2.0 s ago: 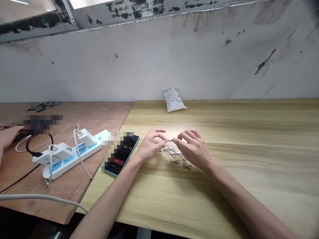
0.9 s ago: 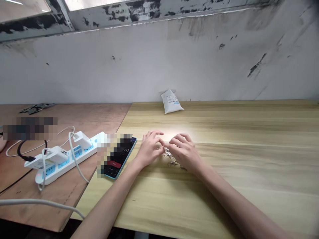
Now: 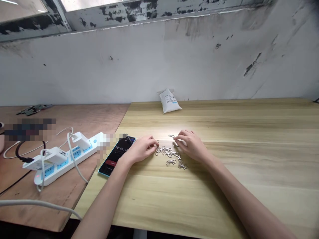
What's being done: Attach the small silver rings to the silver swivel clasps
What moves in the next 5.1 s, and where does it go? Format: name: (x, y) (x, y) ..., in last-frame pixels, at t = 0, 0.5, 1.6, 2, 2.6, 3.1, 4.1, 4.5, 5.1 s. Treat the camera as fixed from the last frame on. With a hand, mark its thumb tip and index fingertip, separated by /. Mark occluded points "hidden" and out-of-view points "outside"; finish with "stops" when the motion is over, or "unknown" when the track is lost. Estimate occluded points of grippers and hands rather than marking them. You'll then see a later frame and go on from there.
silver swivel clasp: (157, 151) (159, 152) (165, 148) (165, 150) (165, 150) (163, 146) (176, 138) hidden hidden
small silver ring: hidden (174, 143) (167, 148) (167, 149) (167, 148) (165, 147) hidden hidden hidden
left hand: (158, 147)/(160, 149) (159, 147)/(160, 149) (168, 149)/(166, 149) (167, 150)/(167, 153) (164, 148)/(165, 150) (161, 142)/(161, 144) (157, 142)/(157, 143) (163, 148)/(162, 149) (166, 144)/(167, 145)
right hand: (177, 140)/(175, 142) (175, 141)/(173, 143) (166, 148)/(166, 152) (168, 150)/(169, 153) (168, 149)/(169, 151) (167, 148)/(168, 151) (178, 136)/(177, 138) (179, 136)/(176, 135) (170, 142)/(167, 147)

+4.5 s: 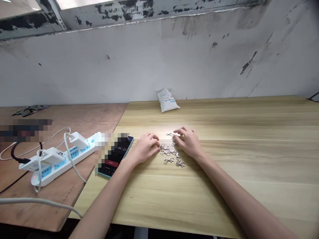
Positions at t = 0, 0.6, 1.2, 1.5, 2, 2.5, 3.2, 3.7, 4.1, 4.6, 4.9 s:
silver swivel clasp: (161, 147) (163, 143) (163, 146) (163, 144) (164, 145) (163, 146) (161, 142) (162, 142) (161, 146) (170, 138) hidden
left hand: (161, 147)/(160, 149) (163, 144)/(164, 144) (162, 146)/(161, 147) (162, 144)/(161, 145) (165, 146)/(165, 146) (163, 147)/(164, 149) (158, 141)/(159, 142) (160, 141)/(161, 143) (162, 146)/(161, 148) (162, 148)/(162, 148) (162, 148)/(163, 149)
right hand: (176, 135)/(174, 134) (167, 142)/(165, 146) (167, 143)/(167, 148) (168, 142)/(171, 148) (166, 145)/(163, 148) (166, 145)/(165, 147) (164, 147)/(164, 150) (167, 144)/(169, 149) (162, 148)/(161, 152) (173, 138)/(170, 139) (172, 142)/(167, 142)

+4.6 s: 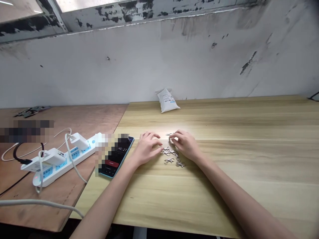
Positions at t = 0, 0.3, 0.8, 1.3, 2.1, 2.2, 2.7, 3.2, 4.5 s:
silver swivel clasp: hidden (163, 148) (164, 144) (164, 144) (163, 144) (162, 144) (162, 144) stops
left hand: (163, 148)/(163, 147) (162, 148)/(163, 149) (165, 146)/(166, 147) (164, 145)/(166, 147) (162, 145)/(163, 146) (161, 144)/(163, 146) (160, 142)/(160, 144) (160, 139)/(161, 141) (162, 140)/(163, 142)
right hand: (173, 138)/(170, 139) (172, 142)/(168, 142) (166, 146)/(163, 144) (168, 144)/(168, 147) (168, 144)/(169, 147) (168, 144)/(169, 146) (166, 149)/(164, 153) (167, 143)/(167, 148) (165, 145)/(162, 148)

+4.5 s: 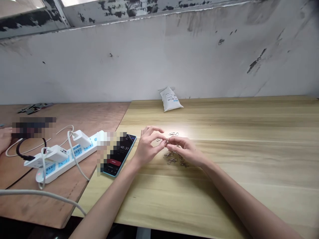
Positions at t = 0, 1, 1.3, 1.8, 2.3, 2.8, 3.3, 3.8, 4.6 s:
silver swivel clasp: (166, 141) (175, 136) hidden hidden hidden hidden hidden hidden hidden
silver swivel clasp: hidden (166, 155) (167, 153) (165, 144) (168, 146) (166, 145) (165, 147) (165, 143) (165, 144)
left hand: (165, 140)/(165, 142) (165, 153)/(164, 151) (165, 155)/(166, 156) (166, 145)/(166, 147) (167, 147)/(168, 148) (164, 145)/(165, 147) (163, 149)/(166, 150) (163, 144)/(166, 145) (167, 144)/(168, 145)
right hand: (168, 145)/(165, 148) (177, 137)/(175, 136) (177, 137)/(175, 137) (169, 146)/(166, 145) (170, 144)/(171, 148) (169, 144)/(170, 148) (169, 146)/(167, 148) stops

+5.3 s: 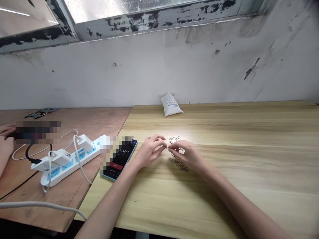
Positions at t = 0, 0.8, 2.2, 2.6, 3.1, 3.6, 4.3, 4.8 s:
silver swivel clasp: hidden hidden hidden hidden hidden hidden (175, 154) (170, 149)
left hand: (164, 147)/(167, 148) (169, 146)/(168, 150) (167, 149)/(167, 151) (165, 148)/(165, 150) (165, 147)/(166, 149) (162, 144)/(162, 144) (173, 155)/(175, 154) (169, 149)/(172, 148)
right hand: (171, 149)/(168, 150) (172, 148)/(171, 152) (170, 148)/(170, 154) (169, 148)/(170, 151) (169, 147)/(170, 146) (171, 145)/(170, 147) (181, 140)/(179, 142) (171, 150)/(170, 151)

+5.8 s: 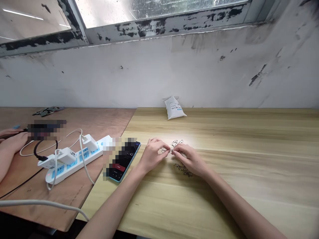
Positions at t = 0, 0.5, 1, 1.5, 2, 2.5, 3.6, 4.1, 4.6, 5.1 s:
left hand: (170, 150)/(170, 151) (170, 148)/(170, 152) (170, 150)/(171, 152) (171, 150)/(173, 151) (169, 149)/(171, 150) (169, 149)/(170, 151) (167, 153)/(168, 155) (177, 167)/(175, 167) (174, 164)/(174, 167) (175, 163)/(174, 165)
right hand: (174, 151)/(174, 157) (175, 150)/(174, 154) (174, 152)/(173, 155) (173, 153)/(172, 158) (177, 152)/(176, 158) (176, 152)/(178, 159) (176, 147)/(173, 148) (180, 147)/(178, 148) stops

